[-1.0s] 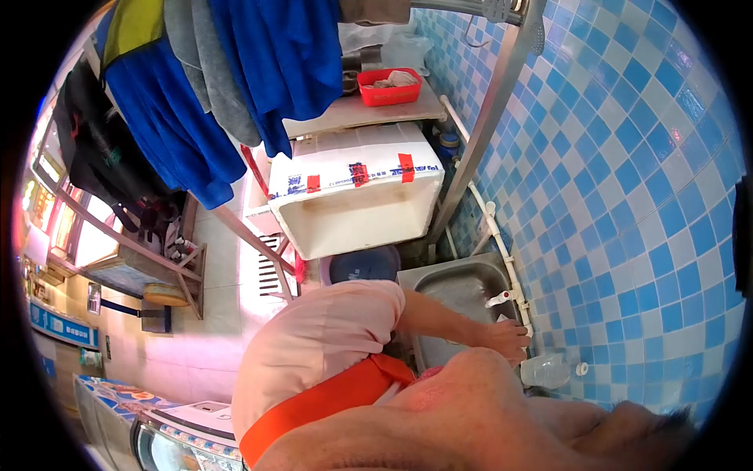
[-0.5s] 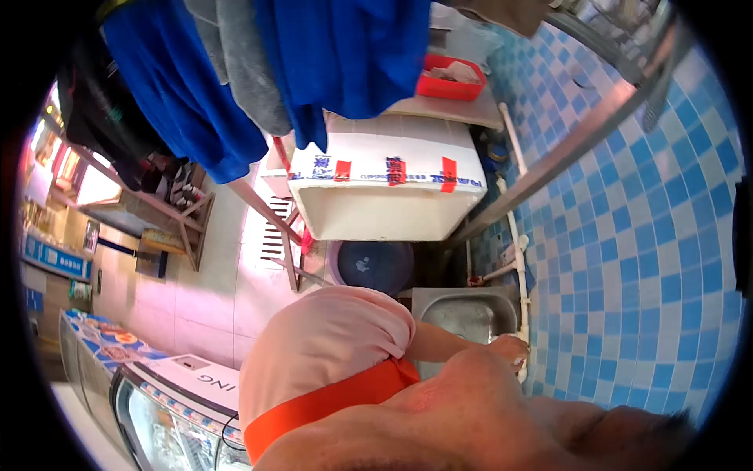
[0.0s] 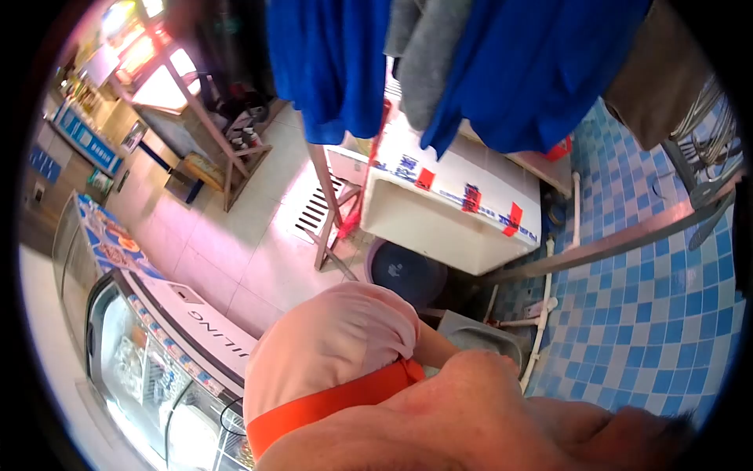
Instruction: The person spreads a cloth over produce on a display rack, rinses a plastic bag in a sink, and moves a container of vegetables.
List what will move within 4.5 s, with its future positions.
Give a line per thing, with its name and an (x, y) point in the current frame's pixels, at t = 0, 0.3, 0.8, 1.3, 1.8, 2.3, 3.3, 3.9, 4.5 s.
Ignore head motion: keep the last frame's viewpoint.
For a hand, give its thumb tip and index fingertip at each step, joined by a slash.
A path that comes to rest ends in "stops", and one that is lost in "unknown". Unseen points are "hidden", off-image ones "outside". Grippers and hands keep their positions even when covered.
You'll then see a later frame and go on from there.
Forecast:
crumpled white cloth: hidden hidden hidden (280, 189) (262, 144) (288, 91) (387, 9) outside outside
left hand: (512, 385)/(510, 380) (487, 379)/(491, 368) (325, 256)/(340, 246) (258, 181)/(275, 172) (256, 131)/(270, 133) (288, 83)/(299, 85) (378, 7)/(392, 3) outside outside
right hand: (504, 383)/(502, 383) (495, 365)/(494, 366) (435, 303)/(441, 311) (299, 188)/(299, 191) (276, 135)/(277, 140) (305, 82)/(308, 87) (388, 11)/(390, 16) outside outside

